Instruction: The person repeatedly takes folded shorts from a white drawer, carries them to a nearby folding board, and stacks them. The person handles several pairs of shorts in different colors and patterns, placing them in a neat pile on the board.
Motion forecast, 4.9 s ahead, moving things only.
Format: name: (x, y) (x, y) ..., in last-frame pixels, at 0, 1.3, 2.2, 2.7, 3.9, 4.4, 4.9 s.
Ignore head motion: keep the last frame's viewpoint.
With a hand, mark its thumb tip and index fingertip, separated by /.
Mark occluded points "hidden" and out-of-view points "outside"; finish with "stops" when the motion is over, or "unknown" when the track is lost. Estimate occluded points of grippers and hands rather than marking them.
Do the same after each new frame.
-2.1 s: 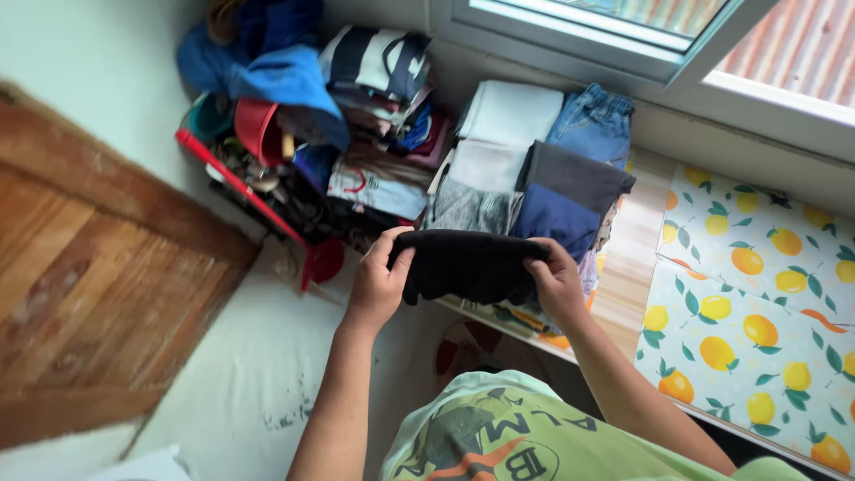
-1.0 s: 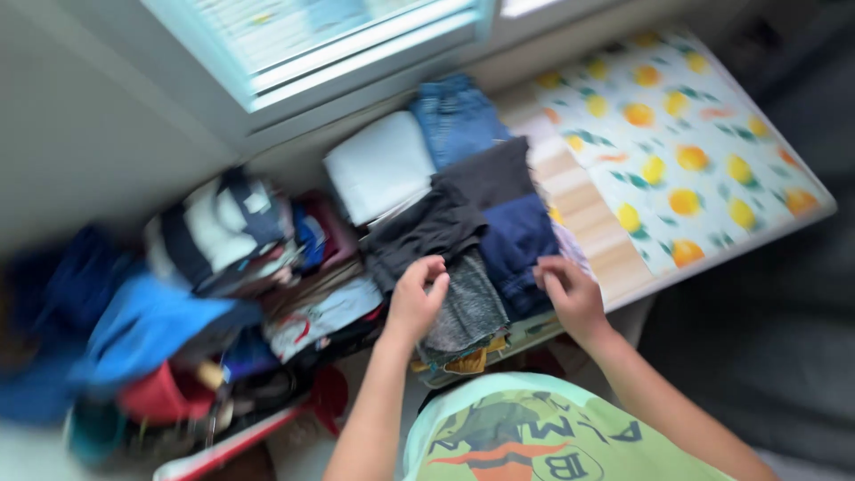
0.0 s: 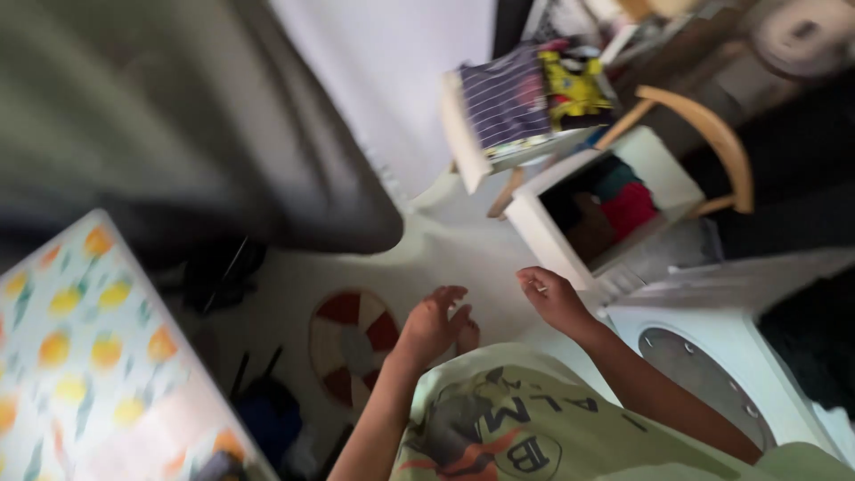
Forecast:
khaki brown shorts: hidden (576, 237) (606, 219) (611, 164) (414, 117) (301, 165) (236, 223)
left hand: (466, 307)/(463, 291) (594, 237)/(590, 230) (588, 256)/(582, 250) (571, 188)/(558, 191) (389, 161)/(388, 154) (290, 216)/(269, 208) (250, 268)/(231, 271)
right hand: (522, 283)/(520, 275) (588, 241)/(602, 227) (614, 220)/(621, 218) (646, 174)/(642, 162) (455, 102)/(423, 80) (329, 125)/(308, 114) (262, 190)/(241, 183)

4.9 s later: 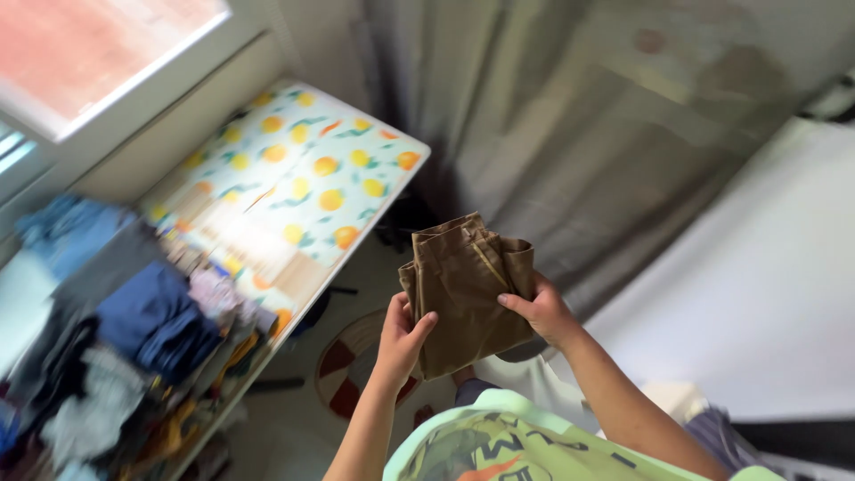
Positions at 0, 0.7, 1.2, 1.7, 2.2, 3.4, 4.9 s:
khaki brown shorts: (468, 294) (350, 294) (242, 361) (134, 397) (56, 370) outside outside
left hand: (432, 315)/(424, 297) (327, 333)/(305, 322) (205, 418)/(184, 411) (78, 462)/(59, 456) outside (171, 368)/(181, 350) outside
right hand: (502, 298)/(499, 274) (376, 274)/(358, 243) (261, 334)/(232, 299) (151, 362)/(116, 335) (62, 334)/(39, 313) (263, 360)/(268, 338) outside

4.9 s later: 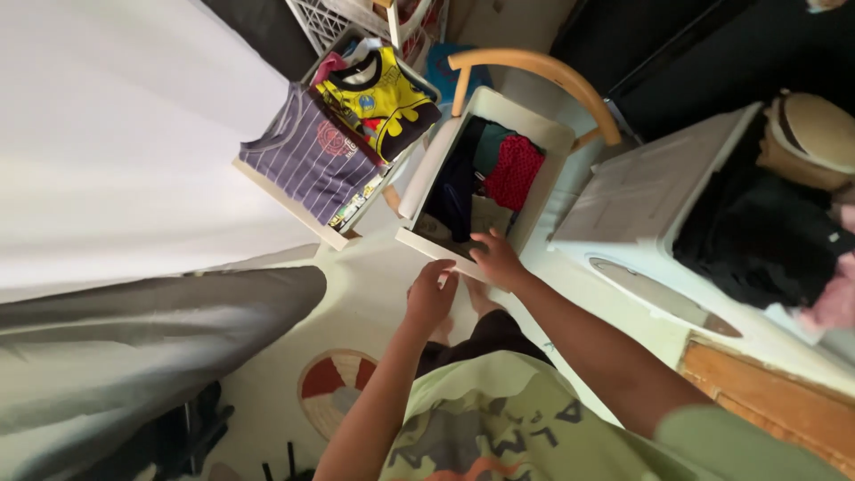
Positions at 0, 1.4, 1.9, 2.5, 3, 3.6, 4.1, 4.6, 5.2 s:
navy blue shorts: (452, 200) (457, 271) (337, 397) (247, 454) outside outside outside outside outside
left hand: (453, 274)/(451, 262) (437, 287)/(410, 241) (331, 416)/(313, 399) outside outside outside outside outside outside
right hand: (473, 252)/(474, 237) (465, 262)/(456, 256) (372, 368)/(336, 350) (226, 417)/(212, 409) outside outside outside outside outside

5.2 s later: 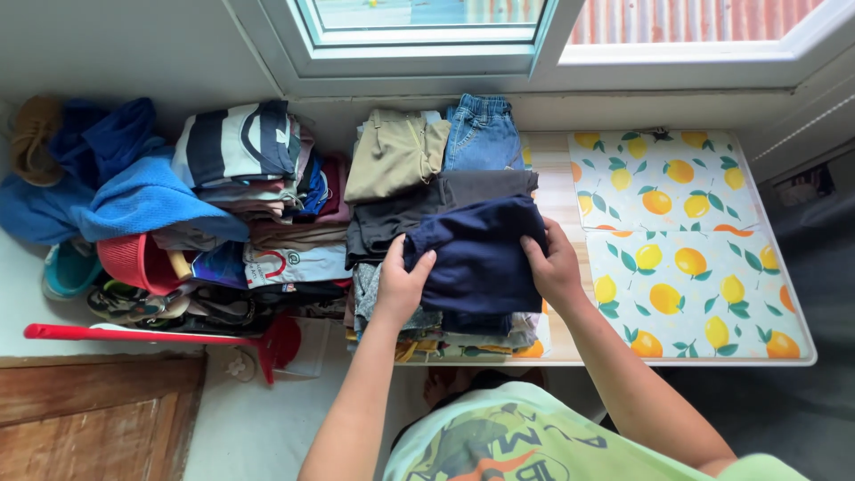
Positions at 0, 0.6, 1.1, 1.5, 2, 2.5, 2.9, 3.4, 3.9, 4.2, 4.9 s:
navy blue shorts: (476, 257) (480, 136) (474, 125) stops
left hand: (433, 254)/(427, 238) (439, 119)/(419, 108) (509, 246)/(508, 232) (560, 398)/(567, 390) outside outside outside outside outside outside outside
right hand: (525, 239)/(528, 221) (528, 128)/(532, 110) (564, 283)/(563, 271) (585, 461)/(586, 445) outside outside outside outside outside outside outside

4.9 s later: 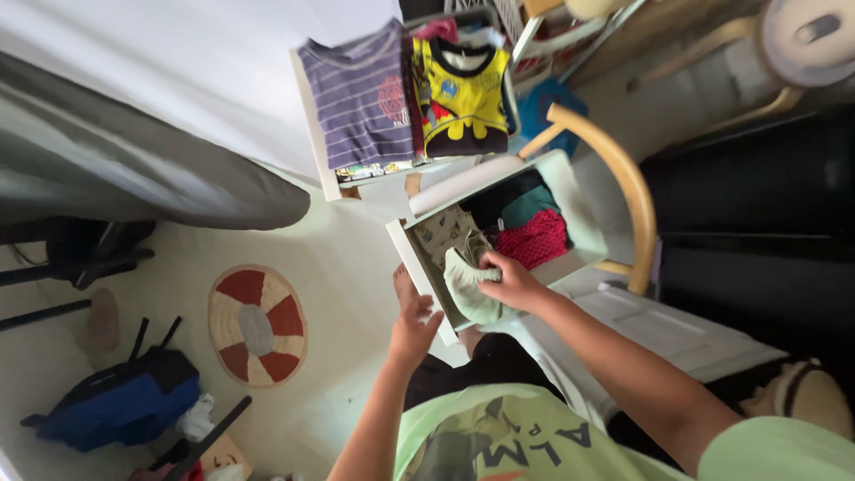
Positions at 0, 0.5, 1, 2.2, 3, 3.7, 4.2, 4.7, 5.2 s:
light green shorts: (476, 285) (441, 333) (304, 354) (46, 308) outside outside outside outside outside
left hand: (441, 314)/(430, 300) (410, 336)/(420, 304) (257, 375)/(262, 349) outside outside outside outside outside outside
right hand: (481, 285)/(483, 272) (462, 333)/(452, 305) (352, 353)/(343, 317) (26, 273)/(30, 256) outside outside outside outside outside

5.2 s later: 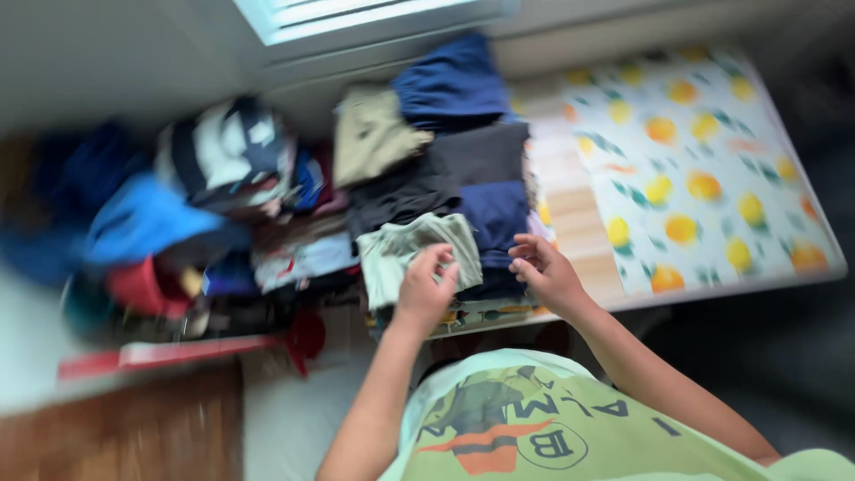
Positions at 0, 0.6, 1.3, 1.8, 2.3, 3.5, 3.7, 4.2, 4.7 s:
left hand: (456, 267)/(450, 249) (607, 454)/(621, 443) outside outside outside outside outside outside outside
right hand: (518, 263)/(515, 241) outside outside outside outside outside outside outside outside

